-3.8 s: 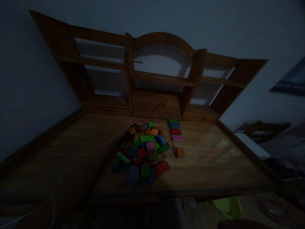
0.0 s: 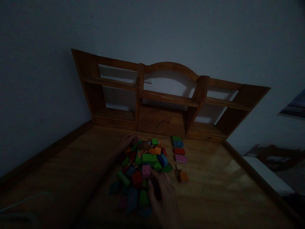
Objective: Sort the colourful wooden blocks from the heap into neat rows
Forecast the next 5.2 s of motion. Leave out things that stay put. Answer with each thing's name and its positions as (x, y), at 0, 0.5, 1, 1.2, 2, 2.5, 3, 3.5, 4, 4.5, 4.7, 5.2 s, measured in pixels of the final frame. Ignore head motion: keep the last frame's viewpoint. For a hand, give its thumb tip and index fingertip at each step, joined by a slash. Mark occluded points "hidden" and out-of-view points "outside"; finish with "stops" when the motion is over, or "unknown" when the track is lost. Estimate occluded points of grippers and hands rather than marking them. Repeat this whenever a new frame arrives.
right hand: (151, 184)/(150, 172) (155, 182)/(152, 173) (156, 181)/(152, 175) (156, 181)/(152, 176) (156, 182)/(151, 180) stops

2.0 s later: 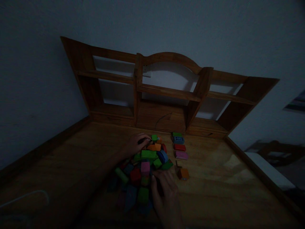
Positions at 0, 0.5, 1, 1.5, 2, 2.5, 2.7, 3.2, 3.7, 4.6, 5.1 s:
left hand: (149, 140)/(152, 141) (144, 140)/(151, 140) (143, 144)/(151, 140) (144, 144)/(152, 141) (145, 142)/(151, 135) (143, 133)/(147, 133) (147, 135)/(150, 136) (145, 132)/(149, 135) (140, 129)/(139, 126) (135, 123)/(134, 127) (136, 125)/(134, 130)

